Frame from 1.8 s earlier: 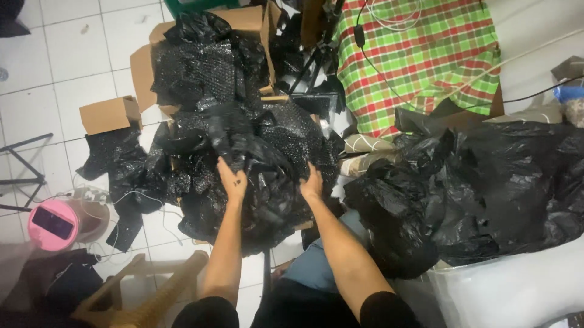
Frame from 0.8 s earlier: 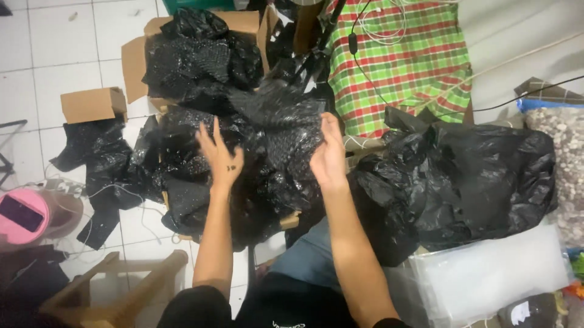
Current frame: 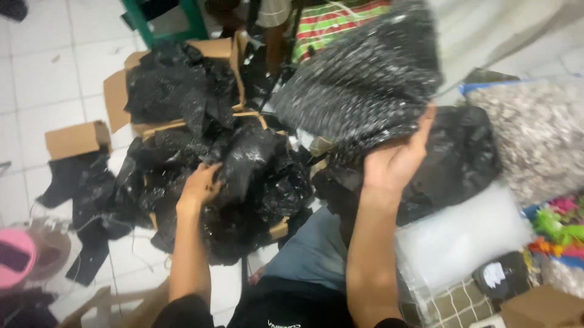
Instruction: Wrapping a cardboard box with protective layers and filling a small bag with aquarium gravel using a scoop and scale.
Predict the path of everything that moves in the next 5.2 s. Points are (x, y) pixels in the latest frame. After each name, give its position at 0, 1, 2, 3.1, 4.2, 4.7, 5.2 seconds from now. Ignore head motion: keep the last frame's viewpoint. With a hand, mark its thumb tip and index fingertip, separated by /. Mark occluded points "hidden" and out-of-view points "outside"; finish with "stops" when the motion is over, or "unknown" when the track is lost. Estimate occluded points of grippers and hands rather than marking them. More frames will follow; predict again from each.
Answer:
black bubble wrap sheet: (365, 82) outside outside (567, 322) outside outside outside
small brown cardboard box: (543, 310) (543, 310) (543, 310) (543, 310) (531, 321) (531, 320) outside
left hand: (221, 185)/(222, 167) (577, 268)/outside outside outside outside outside outside
right hand: (423, 110)/(428, 91) outside outside outside outside outside outside

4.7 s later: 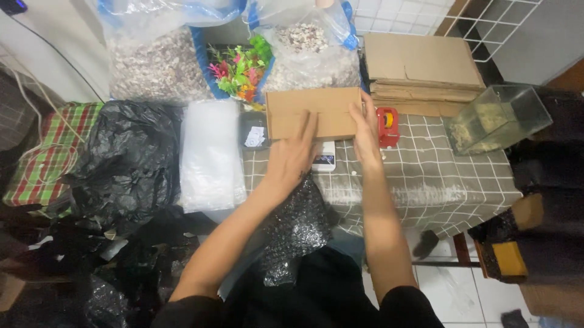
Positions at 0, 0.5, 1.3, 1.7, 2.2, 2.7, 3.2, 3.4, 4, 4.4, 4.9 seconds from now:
black bubble wrap sheet: (297, 228) (296, 211) (313, 110) (297, 83) (306, 104) (300, 80) (300, 80) (300, 80) (300, 80) (302, 80) (315, 76)
small brown cardboard box: (314, 114) (343, 92) (388, 77) (387, 78) (389, 76) (343, 92) (312, 114) (311, 116) (319, 121) stops
left hand: (312, 148)/(315, 114) (315, 197)/(335, 141) (263, 82)/(272, 27) (255, 62)/(265, 17) (285, 76)/(242, 42) (303, 124)/(308, 91) (283, 111)/(263, 91) (278, 112)/(260, 88) (285, 113)/(274, 88) (284, 115)/(278, 91) (283, 104)/(278, 86)
right hand: (347, 103)/(356, 87) (383, 97)/(399, 88) (417, 107)/(438, 106) (414, 107)/(436, 106) (415, 107)/(438, 106) (385, 95)/(392, 83) (352, 102)/(356, 91) (367, 96)/(353, 88) (337, 54)/(342, 41) (325, 52)/(346, 23) (362, 41)/(364, 45)

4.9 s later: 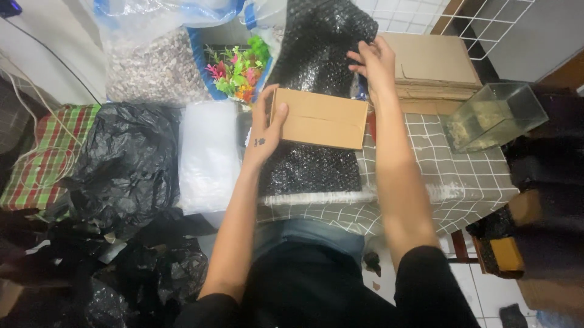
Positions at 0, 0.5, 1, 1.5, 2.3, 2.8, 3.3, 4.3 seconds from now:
black bubble wrap sheet: (315, 77) (305, 80) (306, 76) (311, 75) (305, 78) (302, 81) (300, 76) (313, 80)
small brown cardboard box: (319, 118) (316, 118) (310, 115) (311, 107) (309, 106) (307, 105) (316, 103) (319, 105)
left hand: (283, 105)/(278, 87) (278, 100)/(269, 85) (273, 99)/(264, 85) (285, 104)/(288, 106) (300, 129)/(293, 121) (283, 119)/(279, 109) (329, 109)/(318, 82) (319, 109)/(314, 88)
right hand: (361, 42)/(363, 45) (322, 195)/(322, 175) (328, 175)/(327, 174) (327, 111)/(336, 114) (338, 105)/(356, 117) (334, 97)/(357, 106) (332, 96)/(356, 110) (344, 87)/(379, 45)

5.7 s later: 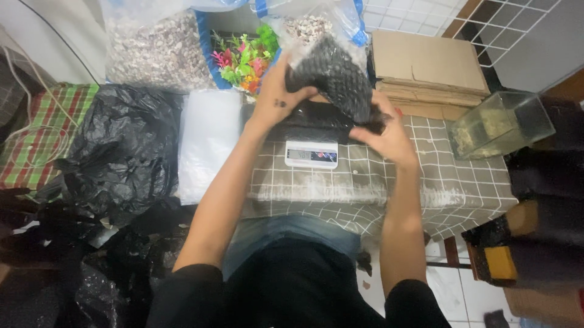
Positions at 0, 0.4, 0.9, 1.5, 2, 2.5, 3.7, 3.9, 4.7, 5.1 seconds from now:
black bubble wrap sheet: (330, 91) (318, 112) (326, 114) (323, 118) (322, 114) (320, 103) (315, 106) stops
small brown cardboard box: (319, 105) (318, 112) (324, 114) (318, 118) (320, 114) (320, 103) (315, 106) stops
left hand: (318, 90)/(298, 46) (263, 101)/(292, 98) (319, 106)/(334, 93) (327, 131)/(332, 112) (318, 135)/(329, 111) (275, 134)/(299, 95) (325, 136)/(318, 98) (390, 160)/(406, 132) (394, 142)/(412, 106) (392, 143)/(411, 111)
right hand: (349, 131)/(358, 98) (342, 131)/(345, 111) (345, 123)/(350, 123) (363, 127)/(366, 130) (331, 134)/(356, 90) (336, 135)/(356, 95) (383, 126)/(401, 116) (412, 124)/(414, 121) (400, 123)/(397, 129) (404, 118)/(400, 127)

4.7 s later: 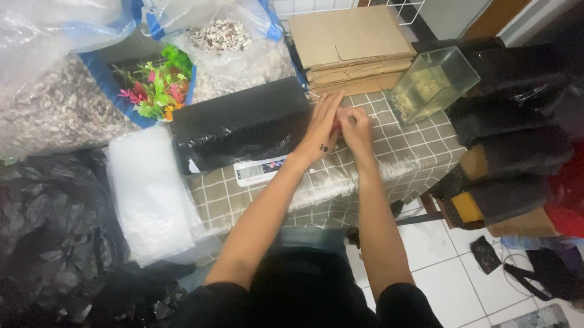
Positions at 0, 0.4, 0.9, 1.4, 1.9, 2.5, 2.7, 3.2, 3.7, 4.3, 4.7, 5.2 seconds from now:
black bubble wrap sheet: (241, 124) (241, 124) (241, 124) (241, 124) (241, 124) (241, 124) (241, 124) (241, 124) (250, 128) (258, 132) stops
small brown cardboard box: (241, 124) (241, 124) (241, 124) (241, 124) (241, 124) (241, 124) (241, 124) (241, 124) (250, 128) (258, 132) stops
left hand: (338, 131)/(344, 93) (338, 132)/(344, 97) (342, 133)/(345, 97) (341, 134)/(343, 100) (338, 135)/(343, 102) (338, 135)/(344, 103) (338, 134)/(343, 103) (347, 136)/(359, 104) (228, 157)/(175, 136) (223, 140)/(164, 106) (231, 131)/(218, 118) (237, 161)/(227, 133)
right hand: (339, 110)/(339, 117) (340, 106)/(340, 115) (345, 109)/(344, 119) (346, 122)/(343, 129) (342, 130)/(343, 131) (343, 127)/(345, 132) (342, 129)/(345, 132) (356, 120)/(357, 121) (309, 133)/(337, 101) (295, 116)/(339, 72) (286, 112)/(317, 74) (283, 145)/(309, 87)

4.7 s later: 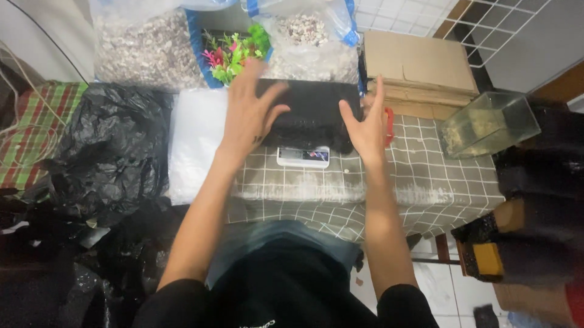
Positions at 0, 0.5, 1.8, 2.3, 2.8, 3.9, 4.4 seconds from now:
black bubble wrap sheet: (308, 114) (306, 114) (304, 95) stops
small brown cardboard box: (308, 114) (306, 114) (304, 95) stops
left hand: (290, 104)/(284, 86) (286, 131)/(286, 104) (302, 108)/(304, 101) (296, 112)/(294, 100) (294, 116)/(295, 106) (290, 121)/(302, 104) (257, 96)/(233, 69)
right hand: (343, 101)/(381, 76) (330, 132)/(372, 84) (329, 105)/(323, 105) (299, 107)/(296, 108) (299, 107)/(301, 107) (303, 118)/(318, 108) (353, 115)/(373, 104)

